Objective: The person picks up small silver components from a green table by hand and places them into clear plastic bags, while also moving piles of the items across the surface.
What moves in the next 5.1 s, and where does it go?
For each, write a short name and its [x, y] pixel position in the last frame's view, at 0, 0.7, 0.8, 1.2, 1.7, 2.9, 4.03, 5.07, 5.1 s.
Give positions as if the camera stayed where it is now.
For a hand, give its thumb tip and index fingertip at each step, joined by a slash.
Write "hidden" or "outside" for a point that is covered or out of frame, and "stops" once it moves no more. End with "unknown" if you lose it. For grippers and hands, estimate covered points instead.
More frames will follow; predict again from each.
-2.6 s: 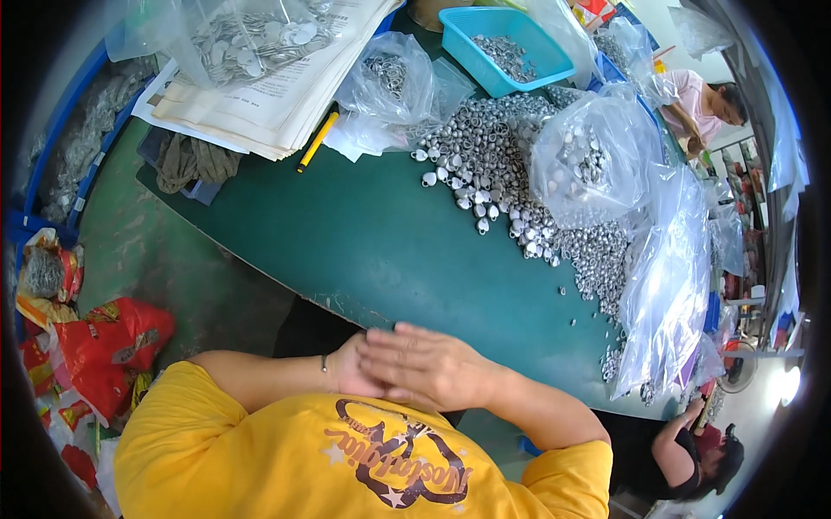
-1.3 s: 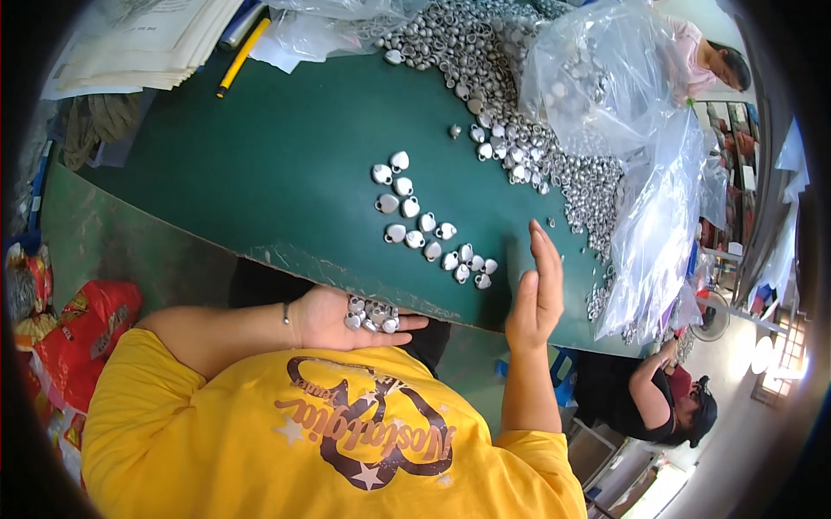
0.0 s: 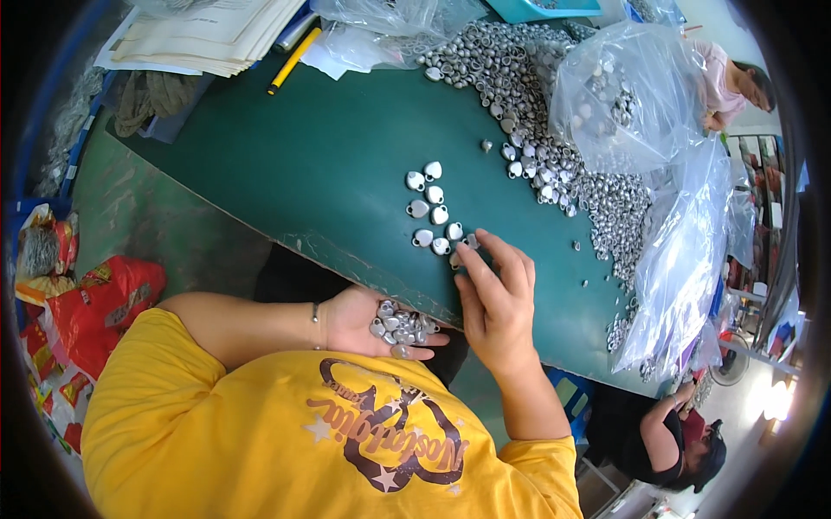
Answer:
handful of silver heart charms: [401, 326] [396, 327] [385, 331] [382, 323] [326, 309] hidden hidden hidden hidden
batch of silver heart charms: [543, 175] [543, 175] [543, 175] [531, 163] [521, 217] stops
left hand: [411, 277]/[442, 299] [407, 276]/[439, 307] [400, 275]/[430, 296] [394, 285]/[419, 308] [338, 278]/[360, 292] [653, 83]/[652, 73] [481, 91]/[482, 85] [496, 110]/[493, 103] [498, 105]/[494, 99]
right hand: [462, 288]/[457, 263] [398, 264]/[388, 239] [387, 307]/[374, 292] [514, 193]/[528, 156] [572, 226]/[578, 204] [575, 215]/[577, 208] [534, 166]/[535, 167] [536, 164]/[532, 171] [540, 167]/[535, 170]

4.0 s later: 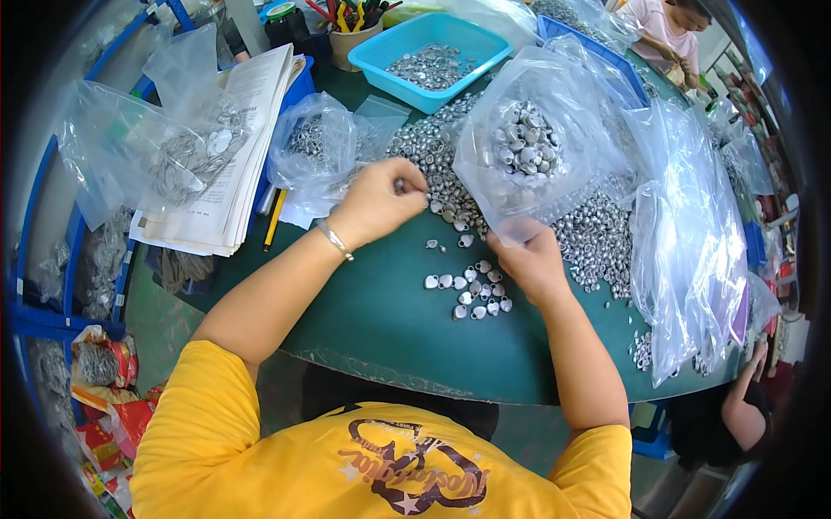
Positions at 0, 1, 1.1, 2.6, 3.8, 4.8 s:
small bunch of silver heart charms: [401, 187] hidden hidden [361, 212] hidden [444, 277]
left hand: [418, 197]/[420, 189] [442, 204]/[439, 197] [440, 199]/[438, 194] [384, 188]/[382, 197] [452, 275]/[451, 271] [468, 301]/[464, 285]
right hand: [487, 239]/[491, 238] [481, 240]/[486, 244] [486, 241]/[488, 243] [512, 256]/[505, 254] [548, 268]/[539, 270] [520, 304]/[520, 301]

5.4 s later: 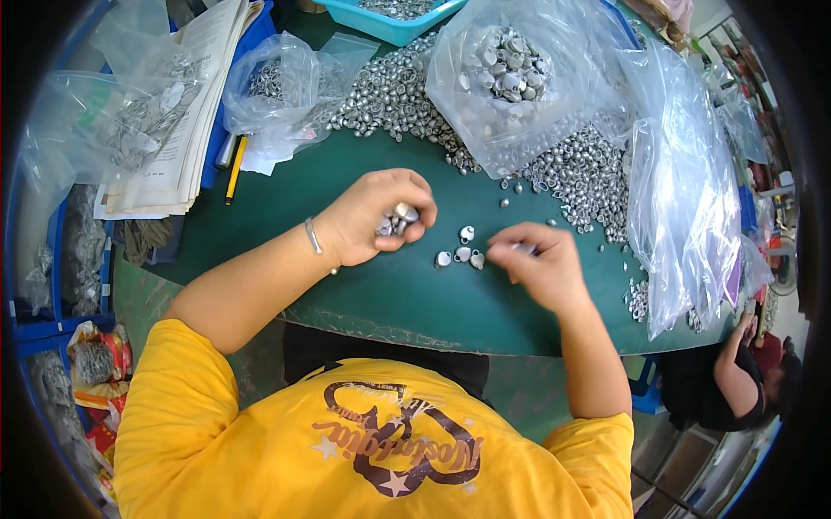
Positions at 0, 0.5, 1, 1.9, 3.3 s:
clear plastic bag of silver heart charms: [514, 77] [514, 77] [514, 77] [508, 70] [401, 209]
batch of silver heart charms: [462, 252] [468, 254] [575, 235] hidden hidden
small bunch of silver heart charms: [396, 221] [427, 211] [474, 231] hidden hidden
left hand: [437, 206]/[430, 208] [455, 229]/[459, 223] [500, 250]/[492, 231] [467, 24]/[452, 58] [265, 256]/[259, 271]
right hand: [493, 252]/[495, 248] [468, 268]/[465, 248] [584, 204]/[569, 214] [572, 39]/[578, 63] [358, 352]/[316, 338]

